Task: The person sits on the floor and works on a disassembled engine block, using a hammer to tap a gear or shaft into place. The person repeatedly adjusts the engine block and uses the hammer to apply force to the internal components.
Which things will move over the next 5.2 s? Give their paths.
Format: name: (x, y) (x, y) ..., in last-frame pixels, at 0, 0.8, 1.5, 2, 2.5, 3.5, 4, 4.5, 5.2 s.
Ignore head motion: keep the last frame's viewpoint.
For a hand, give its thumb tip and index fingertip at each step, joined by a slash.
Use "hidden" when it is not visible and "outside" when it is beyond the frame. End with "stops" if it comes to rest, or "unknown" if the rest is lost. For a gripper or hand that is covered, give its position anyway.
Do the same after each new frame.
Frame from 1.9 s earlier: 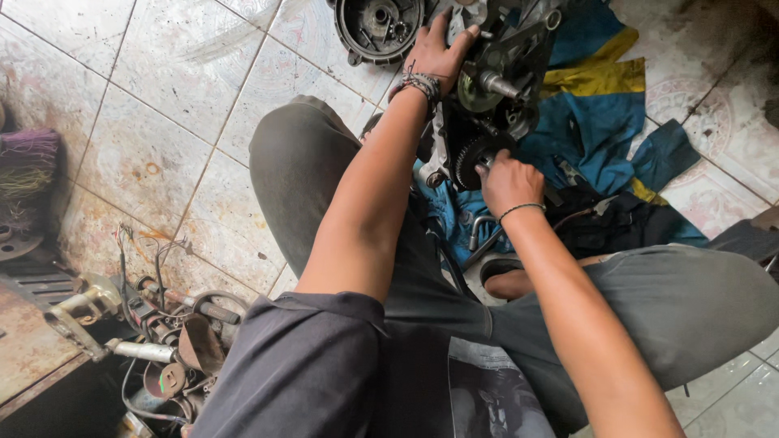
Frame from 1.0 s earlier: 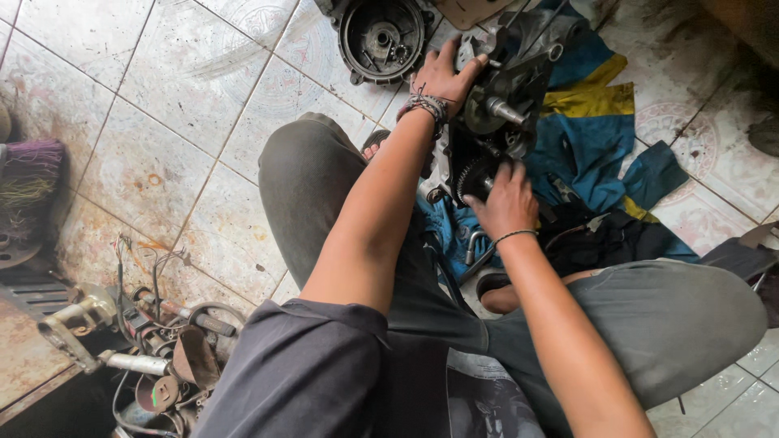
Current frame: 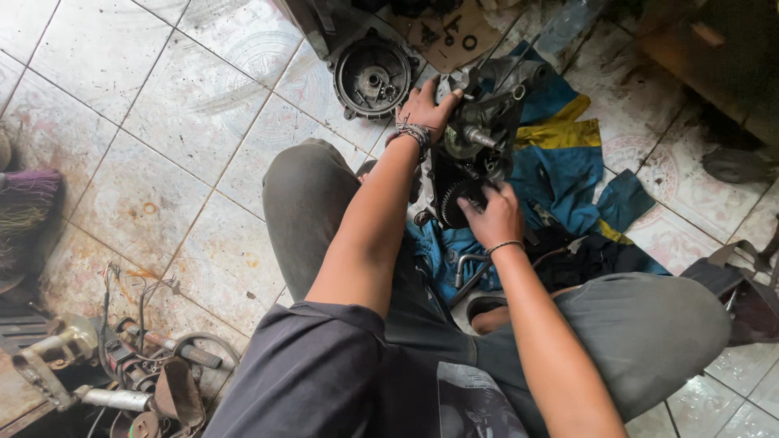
left hand: (464, 94)/(443, 80) (464, 91)/(443, 74) (471, 93)/(448, 77) (478, 97)/(451, 82) (479, 96)/(453, 80) (486, 100)/(456, 89) (487, 103)/(460, 83) (485, 102)/(459, 83) (482, 97)/(455, 79)
right hand: (462, 208)/(481, 195) (460, 208)/(481, 224) (449, 211)/(493, 185) (453, 211)/(495, 189) (449, 219)/(493, 184) (461, 207)/(499, 196) (460, 203)/(499, 191) (465, 204)/(501, 197) (454, 207)/(501, 184)

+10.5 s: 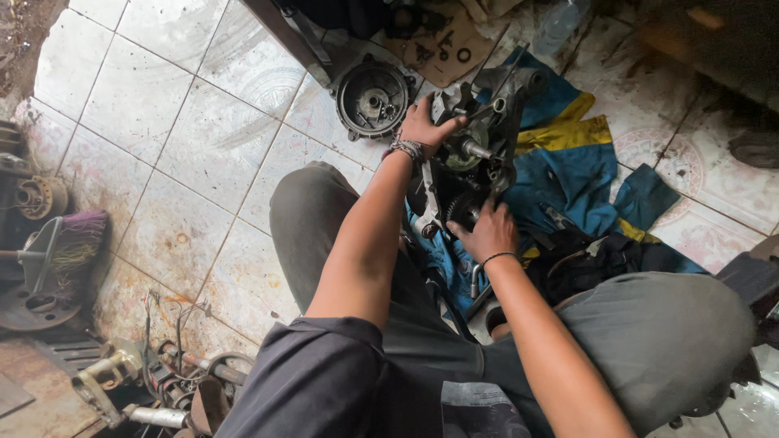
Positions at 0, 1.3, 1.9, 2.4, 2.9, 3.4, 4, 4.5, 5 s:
left hand: (473, 123)/(438, 95) (482, 137)/(440, 97) (477, 131)/(434, 92) (479, 135)/(436, 99) (475, 130)/(433, 98) (475, 132)/(437, 96) (470, 128)/(432, 97) (476, 129)/(435, 96) (477, 124)/(439, 96)

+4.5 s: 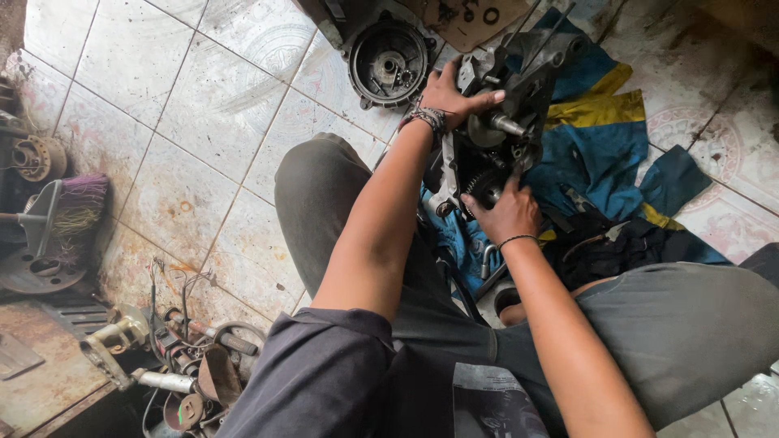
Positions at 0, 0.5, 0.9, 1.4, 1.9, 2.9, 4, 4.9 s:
metal claw hammer: (500, 270) (500, 270) (500, 270) (500, 270) (500, 270) (500, 270) (547, 236) (608, 224)
left hand: (508, 100)/(462, 61) (510, 94)/(465, 61) (505, 103)/(470, 60) (492, 103)/(463, 60) (483, 92)/(462, 57) (512, 107)/(469, 57) (498, 89)/(465, 55) (488, 86)/(454, 64)
right hand: (464, 202)/(525, 169) (470, 196)/(531, 176) (470, 211)/(526, 171) (465, 207)/(518, 165) (461, 207)/(521, 163) (464, 212)/(520, 169) (553, 227)/(550, 231) (589, 220)/(601, 219)

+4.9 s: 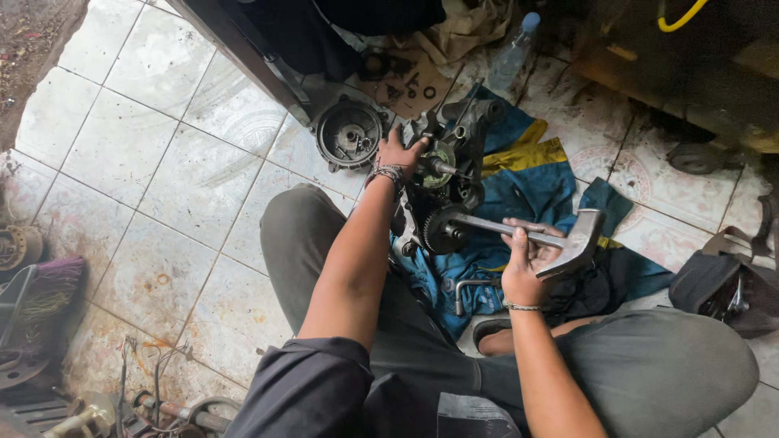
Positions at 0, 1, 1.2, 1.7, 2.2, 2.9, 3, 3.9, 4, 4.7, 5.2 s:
metal claw hammer: (542, 238) (555, 244) (541, 241) (523, 243) (511, 239) (493, 246) (487, 246) (514, 240) (539, 235) (533, 245) (485, 251)
left hand: (430, 142)/(402, 129) (425, 138)/(397, 125) (423, 137)/(396, 126) (420, 137)/(393, 125) (418, 136)/(387, 126) (428, 145)/(389, 132) (430, 146)/(389, 132) (420, 161)/(378, 145) (425, 165)/(380, 145) (434, 185)/(386, 143) (429, 183)/(380, 142)
right hand: (524, 235)/(533, 234) (539, 239)/(549, 241) (524, 236)/(532, 238) (501, 235)/(509, 235) (488, 234)/(499, 234) (472, 242)/(482, 245) (470, 241)/(477, 243) (491, 234)/(503, 233) (516, 227)/(534, 227) (516, 239)/(522, 242) (469, 245)/(475, 249)

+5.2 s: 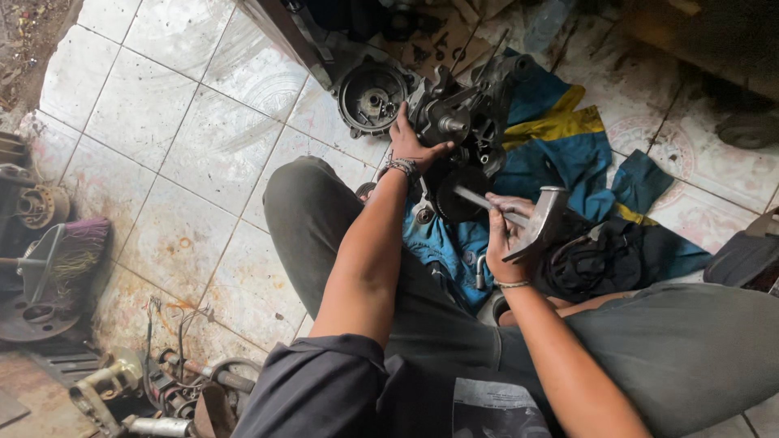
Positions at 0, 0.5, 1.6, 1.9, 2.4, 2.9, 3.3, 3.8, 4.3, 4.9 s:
grey engine block with crankshaft: (459, 127) (459, 124) (463, 125) (459, 125) (468, 124) (471, 126) (467, 125) (465, 125) (477, 119) (479, 126)
metal claw hammer: (515, 218) (498, 221) (544, 206) (522, 214) (577, 205) (568, 203) (558, 211) (585, 201) (527, 256) (522, 237)
left hand: (455, 149)/(404, 103) (454, 148)/(403, 105) (460, 157)/(408, 108) (462, 155)/(407, 105) (464, 185)/(405, 104) (467, 184)/(408, 104) (459, 178)/(405, 103) (461, 148)/(403, 103) (463, 118)/(414, 97) (459, 115)/(417, 100)
right hand: (498, 210)/(504, 215) (477, 215)/(487, 220) (523, 200)/(534, 202) (502, 209)/(510, 212) (558, 201)/(569, 203) (549, 195)/(560, 197) (540, 207)/(548, 209) (575, 193)/(586, 192) (520, 252)/(523, 258) (521, 206)/(537, 203)

